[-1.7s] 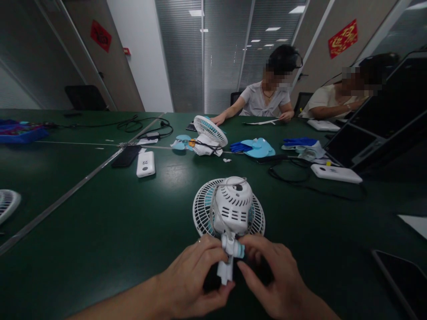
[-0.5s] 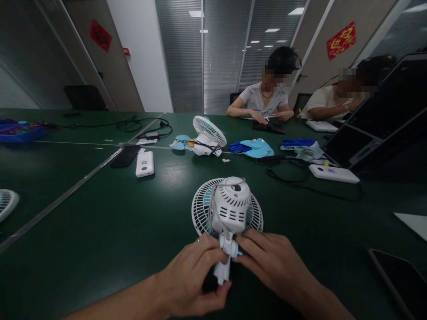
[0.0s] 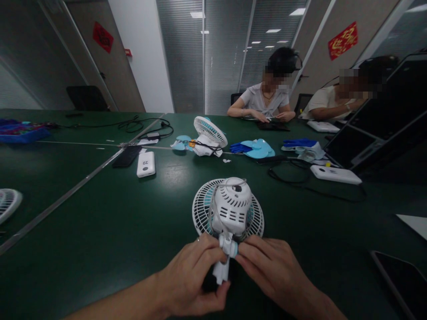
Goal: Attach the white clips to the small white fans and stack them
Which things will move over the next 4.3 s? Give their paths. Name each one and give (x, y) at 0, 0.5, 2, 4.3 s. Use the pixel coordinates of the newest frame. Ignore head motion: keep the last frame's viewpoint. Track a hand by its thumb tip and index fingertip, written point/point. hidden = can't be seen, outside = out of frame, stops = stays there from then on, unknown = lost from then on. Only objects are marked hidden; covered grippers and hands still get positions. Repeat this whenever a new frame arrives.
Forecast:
small white fan: (230, 208) (230, 207) (230, 208) (55, 165)
left hand: (219, 283)/(228, 260) (221, 282)/(228, 261) (219, 281)/(227, 260) (65, 170)/(36, 158)
right hand: (240, 254)/(236, 255) (250, 258)/(241, 260) (245, 254)/(236, 252) (244, 237)/(245, 251)

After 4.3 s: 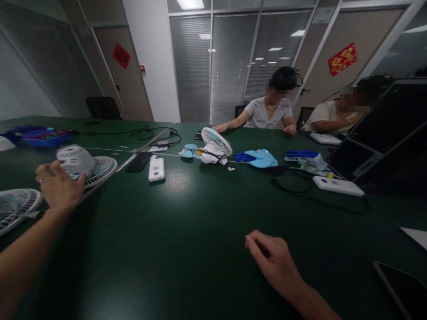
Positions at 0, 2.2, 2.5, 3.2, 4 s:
small white fan: hidden (87, 179) (125, 186) (246, 207) (245, 209)
light blue knob screw: hidden hidden hidden (222, 225) (247, 272)
left hand: (92, 172)/(71, 161) (90, 185)/(78, 191) unknown
right hand: (248, 238)/(249, 253) (244, 241)/(246, 256) (243, 243)/(246, 258) (253, 243)/(248, 244) (246, 279)/(239, 261)

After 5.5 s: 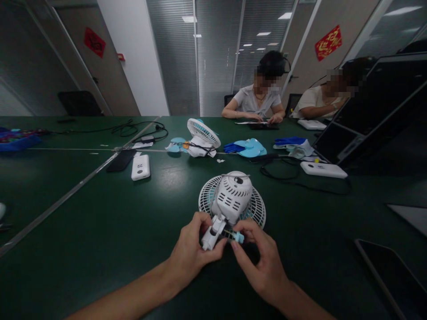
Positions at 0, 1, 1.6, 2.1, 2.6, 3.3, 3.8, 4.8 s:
light blue knob screw: (238, 237) (232, 233) (230, 232) (226, 230) stops
left hand: (219, 242)/(210, 232) (212, 239)/(214, 220) (218, 251)/(221, 225) (215, 247)/(218, 224) stops
right hand: (236, 242)/(233, 235) (233, 238)/(224, 233) (233, 234)/(232, 231) (231, 236)/(224, 224) (235, 245)/(226, 244) (238, 243)/(225, 237) (243, 236)/(229, 231) (237, 243)/(225, 240)

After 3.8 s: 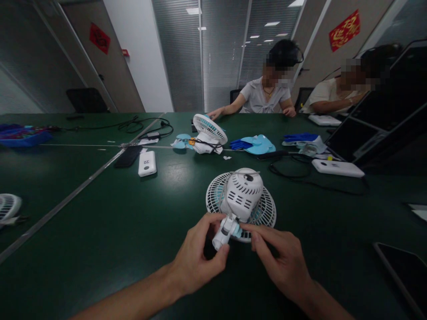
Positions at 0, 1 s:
right hand: (254, 236)/(240, 231) (248, 242)/(235, 239)

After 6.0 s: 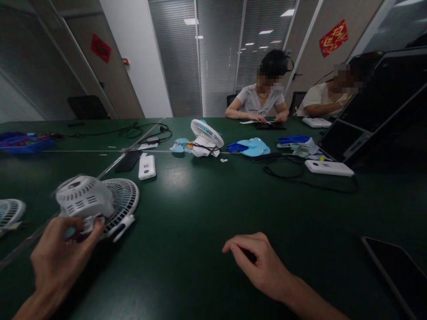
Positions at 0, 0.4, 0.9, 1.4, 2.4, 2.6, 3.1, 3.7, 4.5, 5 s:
small white fan: (95, 203) (190, 200) (220, 191) stops
white clip bracket: (122, 228) (191, 254) (212, 242) (206, 245) (210, 240) (208, 238) (195, 232) (211, 242) (228, 238) (226, 226)
light blue knob screw: (69, 233) (180, 233) hidden hidden hidden (185, 220) (192, 225) (201, 232) (207, 228) (208, 226)
left hand: (100, 219)/(82, 228) (194, 230)/(186, 238) (206, 222)/(208, 220) (182, 238)/(191, 228) (204, 229)/(202, 217) (186, 224)/(190, 215) (187, 241)/(200, 233) (201, 241)/(214, 220) (210, 235)/(221, 216) (210, 236)/(218, 212)
right hand: (231, 247)/(224, 257) (221, 282)/(209, 255) (231, 246)/(224, 242) (222, 253)/(209, 236) (216, 257)/(207, 243) (214, 254)/(205, 241) (200, 245)/(195, 232) (218, 255)/(212, 243) (236, 254)/(224, 242) (239, 242)/(226, 232)

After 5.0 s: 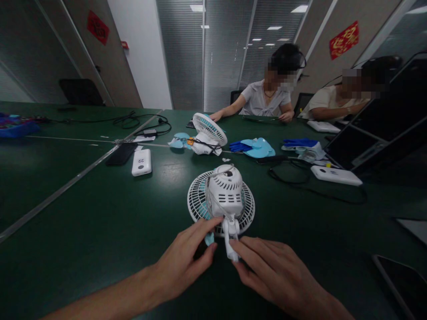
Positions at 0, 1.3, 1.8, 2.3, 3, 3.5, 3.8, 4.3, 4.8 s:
light blue knob screw: (209, 237) (251, 236) (249, 234) (251, 226) (249, 228) (247, 229) (243, 228) (238, 230) (236, 229)
left hand: (211, 249)/(221, 222) (238, 262)/(222, 221) (235, 262)/(224, 222) (234, 263)/(223, 224) (234, 260)/(223, 225) (231, 259)/(224, 226) (226, 256)/(220, 224) (231, 261)/(224, 223) (229, 258)/(222, 225)
right hand: (245, 261)/(231, 248) (251, 243)/(246, 231) (252, 235)/(244, 230) (251, 227)/(245, 222) (250, 227)/(244, 227) (250, 228)/(242, 229) (244, 228)/(236, 224) (238, 231)/(231, 227) (235, 234)/(231, 230)

